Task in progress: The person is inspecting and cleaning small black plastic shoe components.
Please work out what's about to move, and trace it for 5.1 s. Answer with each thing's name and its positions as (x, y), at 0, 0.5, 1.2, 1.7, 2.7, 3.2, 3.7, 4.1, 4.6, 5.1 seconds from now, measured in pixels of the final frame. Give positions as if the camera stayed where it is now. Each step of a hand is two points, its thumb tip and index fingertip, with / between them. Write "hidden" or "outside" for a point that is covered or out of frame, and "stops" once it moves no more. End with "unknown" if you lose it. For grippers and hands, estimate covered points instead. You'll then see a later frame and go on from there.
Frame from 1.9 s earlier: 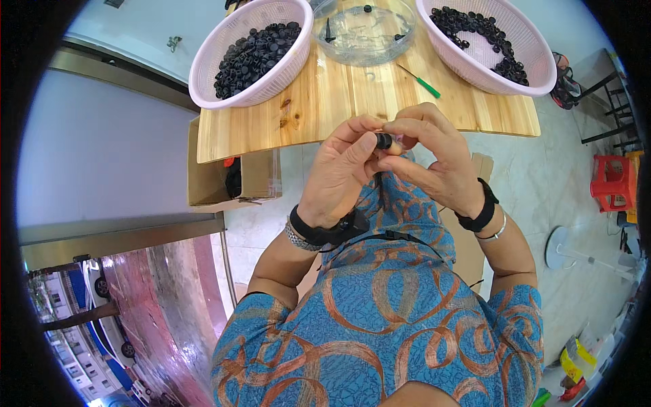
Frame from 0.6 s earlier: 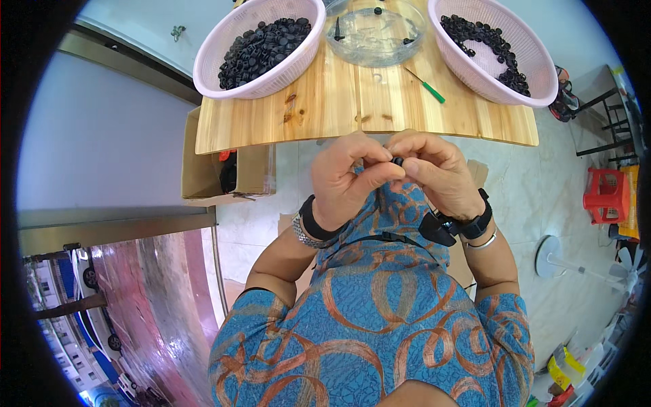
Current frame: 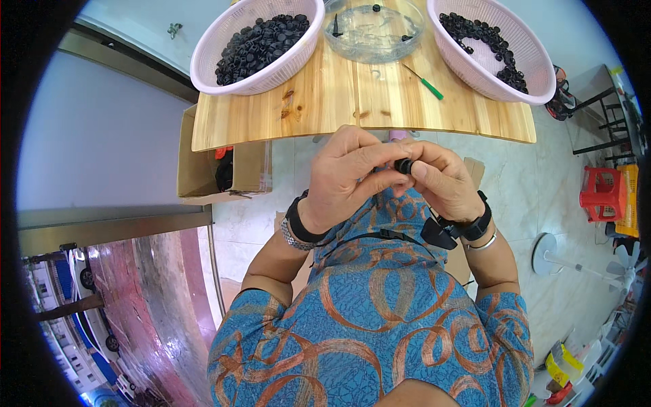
black round plastic dial assembly: (404, 166) (413, 174) (314, 78) hidden hidden hidden hidden hidden hidden hidden
small dark plastic insert: hidden hidden hidden hidden hidden outside (377, 123) (354, 150) (347, 156) (353, 165)
left hand: (396, 177)/(402, 149) (407, 184)/(414, 160) (312, 91)/(309, 69) outside outside outside (371, 131)/(375, 116) (349, 156)/(355, 144) (341, 160)/(348, 150) (346, 166)/(352, 158)
right hand: (415, 166)/(395, 157) (417, 174)/(399, 163) (415, 162)/(404, 148) (426, 150)/(421, 138) (446, 133)/(444, 118) (511, 74)/(512, 68) (378, 26)/(382, 27) (369, 38)/(370, 30) (368, 37)/(365, 32) (356, 43)/(356, 43)

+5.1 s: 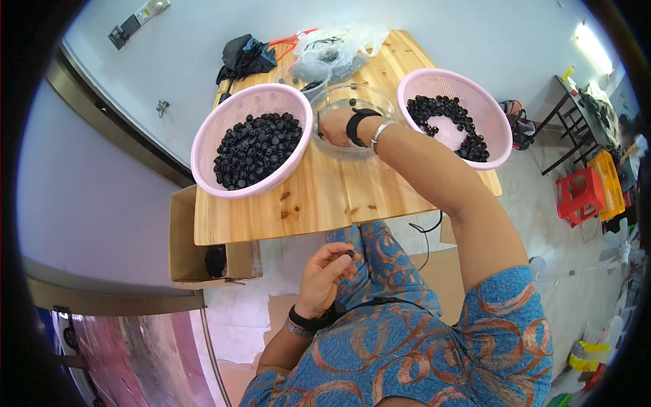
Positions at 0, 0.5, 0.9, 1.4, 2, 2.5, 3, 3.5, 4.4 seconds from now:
small dark plastic insert: (350, 254) (336, 225) (333, 195) (351, 203) (362, 192) (371, 214) (364, 213) (372, 207) (376, 237)
black hollow plastic cap: hidden hidden hidden hidden hidden hidden (421, 109) (384, 209) (382, 242)
tiny metal spring: hidden (335, 113) (341, 151) (352, 198) hidden hidden hidden hidden hidden
left hand: (344, 256)/(349, 249) (330, 230)/(334, 219) (329, 204)/(328, 188) (345, 212)/(344, 197) (353, 198)/(357, 187) (367, 219)/(371, 205) (358, 218)/(361, 202) (366, 215)/(369, 198) (366, 240)/(375, 232)
right hand: (337, 137)/(337, 137) (338, 114)/(343, 118) (352, 143)/(345, 149) (363, 196)/(359, 193) (424, 153)/(417, 143) (439, 126)/(440, 124) (431, 118)/(425, 114) (392, 211)/(384, 203) (385, 228)/(375, 224)

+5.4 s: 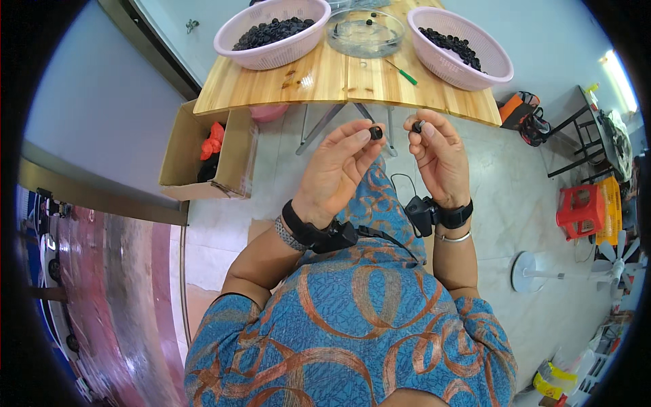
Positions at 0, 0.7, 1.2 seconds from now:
small dark plastic insert: (417, 127) (441, 142) (450, 137)
black hollow plastic cap: (375, 132) (403, 139) (401, 135)
left hand: (357, 133)/(366, 124) (388, 138)/(396, 129) (386, 135)/(394, 126)
right hand: (432, 126)/(419, 114) (446, 151)/(441, 129) (459, 142)/(450, 125)

